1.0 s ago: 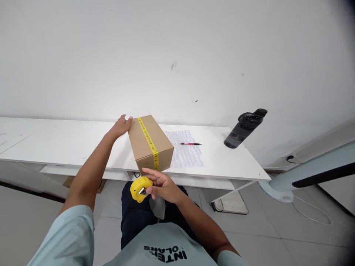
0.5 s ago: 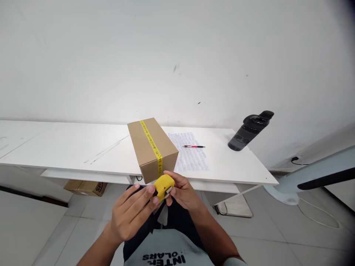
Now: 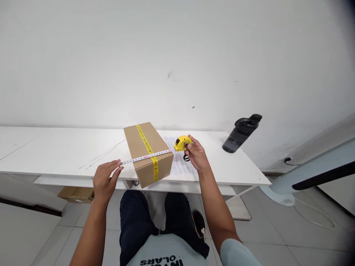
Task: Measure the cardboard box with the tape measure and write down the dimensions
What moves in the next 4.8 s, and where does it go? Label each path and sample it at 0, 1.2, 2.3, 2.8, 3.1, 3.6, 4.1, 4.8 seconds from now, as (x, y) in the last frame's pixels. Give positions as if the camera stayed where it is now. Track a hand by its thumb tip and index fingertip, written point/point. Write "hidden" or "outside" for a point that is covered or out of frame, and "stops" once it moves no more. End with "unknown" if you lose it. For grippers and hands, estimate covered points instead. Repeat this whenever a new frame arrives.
yellow tape measure: (183, 143) (187, 210) (189, 175) stops
red and black pen: (190, 148) (190, 148) (216, 160) stops
left hand: (121, 167)/(122, 162) (195, 228)/(192, 197) (198, 180)/(195, 171) stops
right hand: (187, 144)/(187, 136) (194, 208)/(185, 205) (205, 152)/(202, 158) (203, 154)/(206, 161) (204, 153)/(206, 161) stops

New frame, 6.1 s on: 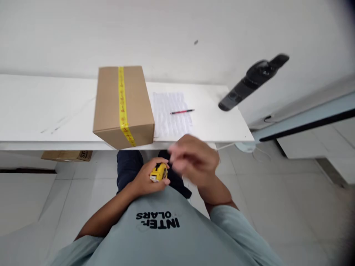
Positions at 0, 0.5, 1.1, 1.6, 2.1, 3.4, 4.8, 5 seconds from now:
cardboard box with yellow tape: (123, 106) (123, 106) (123, 106) (123, 106) (123, 106) (133, 106) (123, 112) (121, 109)
yellow tape measure: (159, 173) (158, 174) (141, 184) (149, 156) (183, 111) (163, 110) (169, 161) (171, 161)
left hand: (169, 182)/(168, 162) (169, 183)/(167, 163) (157, 209)/(144, 167) (131, 167)/(140, 168) (42, 130)/(47, 149) (107, 122)/(105, 123) (155, 166)/(156, 159) (159, 142)/(151, 127)

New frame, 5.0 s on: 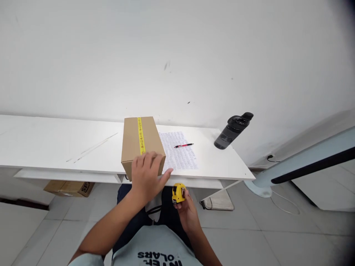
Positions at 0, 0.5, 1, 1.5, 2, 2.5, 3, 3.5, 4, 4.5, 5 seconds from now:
cardboard box with yellow tape: (142, 145) (127, 145) (131, 152) (132, 149) (132, 149) (132, 149) (132, 149) (132, 149) (131, 147) (136, 144) (140, 152)
yellow tape measure: (179, 194) (176, 197) (167, 193) (160, 193) (191, 161) (170, 157) (173, 158) (159, 192) (152, 189) (136, 199) (139, 192)
left hand: (168, 171)/(162, 158) (125, 169)/(126, 156) (103, 162)/(101, 149) (145, 203)/(150, 196) (74, 155)/(73, 151) (92, 148)/(93, 144) (85, 151)/(85, 147) (148, 208)/(148, 202) (103, 159)/(97, 151) (112, 128)/(108, 115) (111, 140)/(112, 133)
right hand: (186, 190)/(179, 190) (179, 191)/(175, 192) (170, 191)/(167, 184) (155, 202)/(157, 190) (187, 166)/(202, 152) (166, 163)/(171, 150) (169, 166)/(176, 153) (159, 197)/(161, 179) (150, 193)/(153, 177) (132, 210)/(133, 189) (136, 199)/(139, 184)

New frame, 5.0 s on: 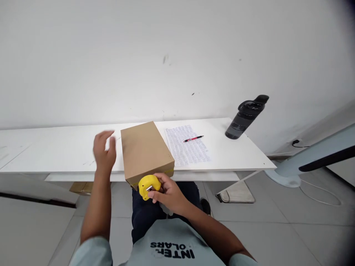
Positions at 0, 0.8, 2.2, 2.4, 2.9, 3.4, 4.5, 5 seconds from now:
yellow tape measure: (149, 186) (193, 146) (176, 144) stops
red and black pen: (193, 139) (193, 139) (193, 139) (193, 139) (192, 137) (225, 145) (222, 143) (221, 142)
left hand: (117, 140)/(118, 133) (103, 179)/(102, 173) (135, 170)/(127, 160) (135, 171)/(127, 161) (135, 170)/(127, 160) (136, 169)/(127, 159) (138, 167)/(128, 157) (139, 167)/(127, 158)
right hand: (146, 193)/(148, 179) (192, 150)/(196, 135) (182, 142)/(178, 138) (188, 138)/(184, 137) (202, 137)/(197, 135) (214, 139)/(210, 145) (209, 142)/(214, 149) (209, 142)/(216, 148)

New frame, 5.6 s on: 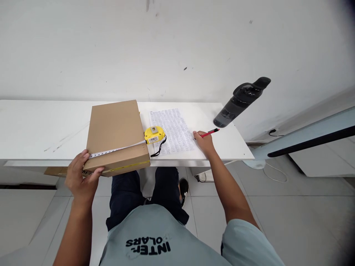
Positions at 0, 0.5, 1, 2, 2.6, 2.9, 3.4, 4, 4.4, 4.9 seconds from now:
cardboard box with yellow tape: (117, 137) (117, 137) (117, 137) (117, 137) (117, 137) (117, 137) (117, 137) (114, 139) (104, 136) (106, 139)
yellow tape measure: (154, 134) (154, 134) (154, 135) (141, 142) (157, 141) (155, 140) (142, 186) (167, 167) (174, 171) (151, 172)
red and black pen: (207, 134) (206, 133) (197, 134) (177, 135) stops
left hand: (103, 164)/(88, 154) (101, 164)/(88, 155) (104, 166)/(88, 156) (94, 172)/(85, 162) (92, 173)/(85, 162) (90, 172)/(85, 165) (125, 212)/(120, 213) (146, 159)/(138, 145) (122, 159)/(127, 146) (121, 187)/(122, 174)

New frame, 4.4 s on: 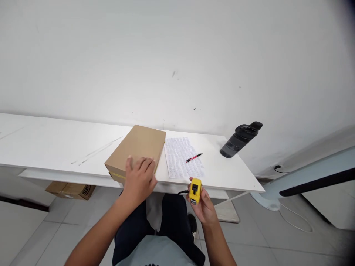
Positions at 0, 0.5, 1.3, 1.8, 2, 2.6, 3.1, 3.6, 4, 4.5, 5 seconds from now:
cardboard box with yellow tape: (137, 152) (139, 155) (139, 155) (139, 155) (139, 155) (139, 155) (134, 158) (151, 161) (148, 155) stops
yellow tape measure: (195, 191) (177, 188) (177, 139) (175, 139) (194, 154) (167, 185) (171, 185) (145, 205) (170, 187) (183, 169) (181, 151)
left hand: (152, 173)/(157, 162) (156, 196)/(160, 183) (96, 184)/(96, 177) (112, 181)/(114, 176) (120, 196)/(122, 194) (139, 212)/(130, 200) (108, 175)/(100, 166) (148, 133)/(138, 133) (146, 191)/(147, 163) (117, 191)/(120, 190) (137, 185)/(136, 169)
right hand: (200, 190)/(193, 182) (183, 191)/(179, 183) (182, 138)/(180, 135) (182, 139)/(180, 135) (195, 154)/(192, 146) (170, 189)/(169, 173) (175, 184)/(168, 168) (152, 209)/(150, 191) (178, 194)/(168, 183) (185, 175)/(188, 158) (184, 154)/(184, 144)

